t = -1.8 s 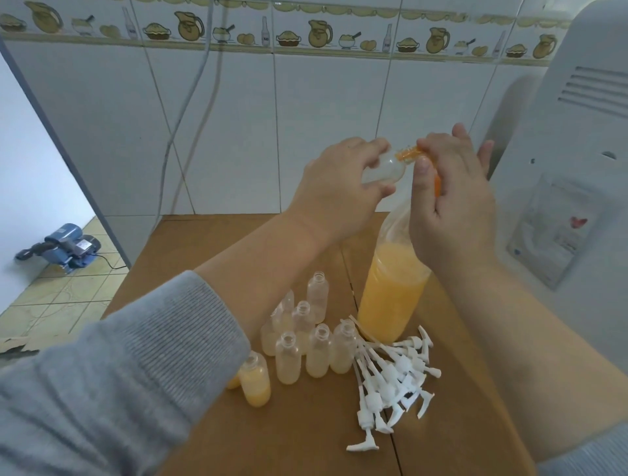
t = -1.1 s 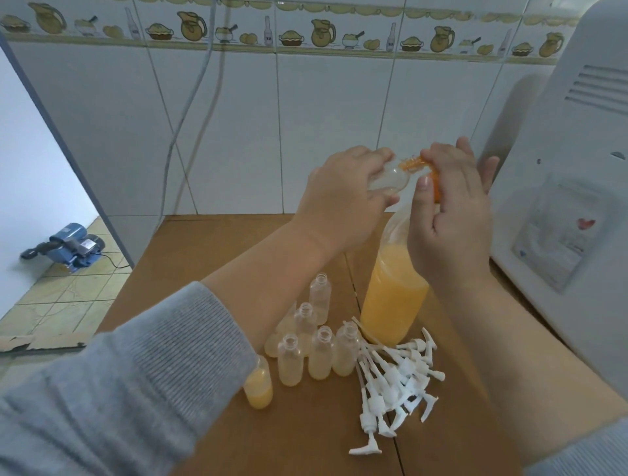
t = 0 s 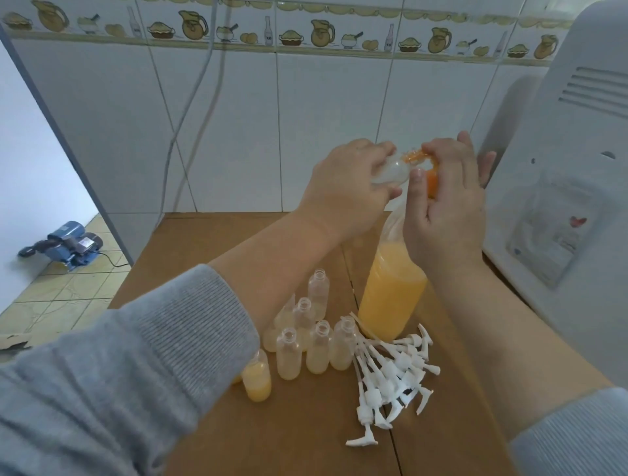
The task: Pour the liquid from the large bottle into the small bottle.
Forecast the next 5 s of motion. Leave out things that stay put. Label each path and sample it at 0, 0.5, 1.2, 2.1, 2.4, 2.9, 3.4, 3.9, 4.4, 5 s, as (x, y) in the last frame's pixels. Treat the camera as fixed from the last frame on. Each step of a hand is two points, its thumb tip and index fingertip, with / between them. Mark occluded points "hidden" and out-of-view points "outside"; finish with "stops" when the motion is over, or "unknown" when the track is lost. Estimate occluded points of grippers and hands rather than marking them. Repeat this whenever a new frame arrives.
small clear plastic bottle: (383, 174) (337, 168) (243, 295) (256, 315) stops
small clear plastic bottle: (270, 339) (270, 339) (270, 339) (270, 339) (267, 330) (237, 256) (366, 180) (381, 165) (381, 175) (385, 170)
left hand: (401, 180)/(394, 145) (359, 179)/(350, 150) (261, 284)/(264, 268) (274, 326)/(279, 297) (280, 327)/(278, 305) (242, 239)/(236, 225) (374, 189)/(364, 163) (391, 178)/(379, 145) (388, 189)/(385, 156) (394, 181)/(393, 144)
right hand: (422, 166)/(424, 150) (436, 138)/(429, 124) (436, 155)/(434, 130) (435, 151)/(433, 128) (434, 152)/(433, 127) (428, 160)/(430, 131) (429, 162)/(433, 131) (429, 160)/(431, 130) (424, 174)/(429, 148) (424, 169)/(428, 145)

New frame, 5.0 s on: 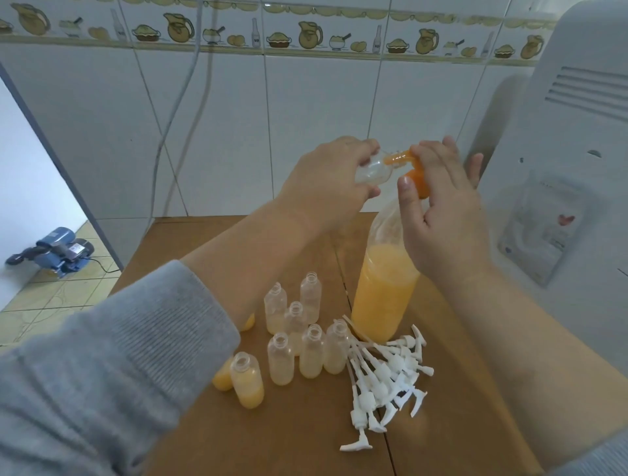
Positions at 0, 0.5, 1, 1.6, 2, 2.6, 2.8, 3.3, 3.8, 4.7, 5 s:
small clear plastic bottle: (369, 174) (368, 176) (370, 177) (369, 178) (371, 171) (370, 172) (370, 178) (371, 177) (372, 171) (372, 172) (333, 180)
left hand: (382, 183)/(380, 146) (380, 184)/(381, 145) (382, 185)/(383, 145) (381, 185)/(382, 147) (384, 181)/(384, 142) (383, 180)/(382, 141) (384, 187)/(382, 148) (385, 185)/(382, 148) (387, 182)/(384, 146) (384, 183)/(381, 141) (351, 192)/(338, 162)
right hand: (412, 171)/(416, 146) (407, 171)/(415, 149) (409, 174)/(417, 151) (407, 178)/(416, 151) (415, 171)/(418, 146) (413, 174)/(416, 146) (412, 180)/(414, 152) (410, 177)/(415, 150) (415, 166)/(417, 147) (416, 166)/(419, 144) (423, 153)/(421, 131)

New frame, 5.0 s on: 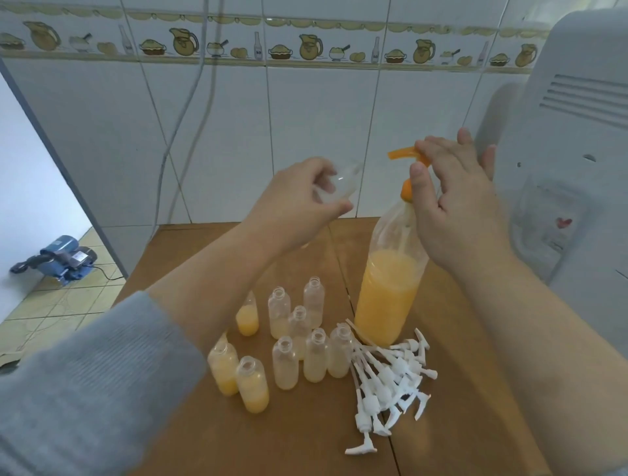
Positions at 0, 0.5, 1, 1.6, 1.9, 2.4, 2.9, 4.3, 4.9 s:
small clear plastic bottle: (336, 186) (251, 318) (252, 335) (253, 337) stops
small clear plastic bottle: (285, 363) (285, 363) (285, 363) (288, 363) (289, 363) (270, 253) (333, 220) (368, 180) (370, 181)
left hand: (353, 198)/(340, 169) (266, 320)/(255, 300) (252, 337)/(259, 313) (302, 355)/(290, 320) (295, 349)/(291, 331) (278, 237)/(262, 215) (347, 192)/(340, 186) (381, 188)/(372, 160) (385, 189)/(378, 152)
right hand: (422, 160)/(420, 139) (421, 162)/(419, 139) (422, 163)/(421, 139) (424, 162)/(421, 139) (424, 161)/(421, 140) (418, 160)/(417, 139) (421, 166)/(421, 139) (415, 172)/(413, 151) (424, 168)/(415, 153)

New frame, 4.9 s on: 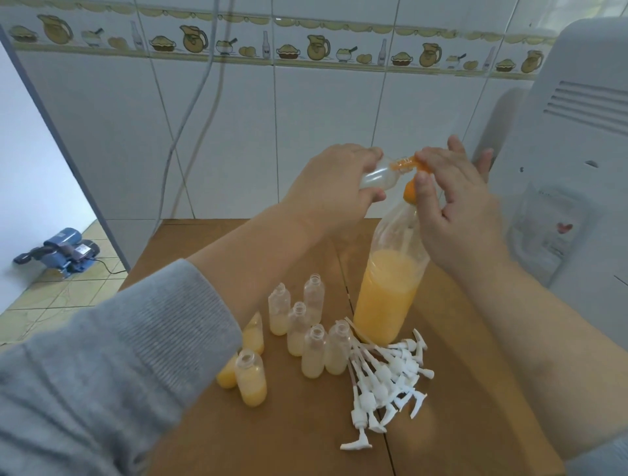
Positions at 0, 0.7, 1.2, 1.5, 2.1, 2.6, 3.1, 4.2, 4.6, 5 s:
left hand: (387, 187)/(381, 152) (390, 185)/(385, 152) (384, 188)/(375, 166) (385, 186)/(377, 152) (384, 189)/(380, 150) (387, 185)/(385, 154) (384, 186)/(382, 148) (387, 183)/(387, 145) (384, 189)/(384, 147) (384, 195)/(384, 155)
right hand: (425, 168)/(418, 154) (431, 168)/(427, 146) (422, 166)/(416, 150) (420, 173)/(419, 150) (416, 184)/(420, 155) (416, 184)/(424, 151) (415, 167)/(418, 149) (421, 171)/(421, 148) (419, 173)/(419, 151) (417, 185)/(418, 159)

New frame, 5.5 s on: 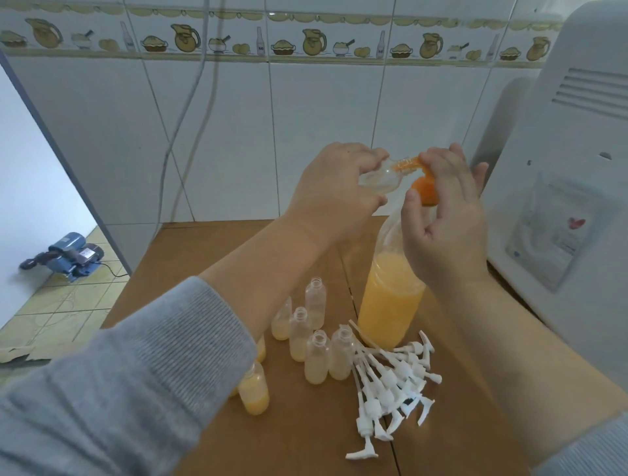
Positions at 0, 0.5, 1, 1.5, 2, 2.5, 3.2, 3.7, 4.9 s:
small clear plastic bottle: (375, 180) (378, 178) (352, 179) (268, 312) (276, 357) (276, 363) stops
small clear plastic bottle: (282, 319) (282, 319) (282, 319) (282, 319) (282, 319) (282, 319) (269, 271) (336, 213) (377, 166)
left hand: (386, 193)/(385, 148) (391, 188)/(386, 147) (371, 192)/(364, 147) (289, 295)/(284, 285) (293, 352)/(291, 321) (271, 281)/(265, 258) (272, 258)/(268, 245) (356, 179)/(345, 177) (394, 175)/(387, 143)
right hand: (419, 187)/(423, 156) (422, 180)/(425, 152) (432, 162)/(424, 141) (427, 163)/(423, 138) (429, 166)/(424, 138) (425, 168)/(421, 137) (424, 167)/(420, 137) (425, 167)/(421, 140) (429, 158)/(422, 140)

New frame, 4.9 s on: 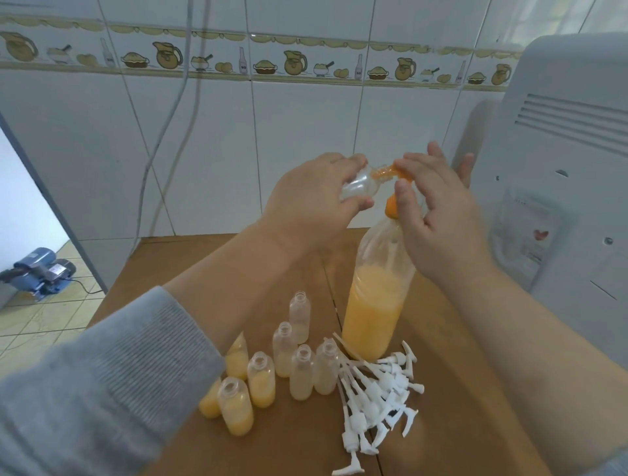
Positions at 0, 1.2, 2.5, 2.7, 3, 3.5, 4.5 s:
small clear plastic bottle: (355, 187) (361, 193) (359, 202) (355, 195) (362, 199) (372, 197) (368, 193)
left hand: (373, 192)/(365, 162) (380, 197)/(375, 161) (377, 210)/(371, 191) (374, 200)/(367, 177) (378, 206)/(369, 189) (384, 202)/(379, 178) (382, 201)/(378, 173)
right hand: (405, 177)/(398, 159) (411, 188)/(407, 165) (402, 203)/(399, 177) (400, 189)/(395, 170) (406, 192)/(400, 174) (403, 203)/(409, 174) (413, 189)/(408, 169)

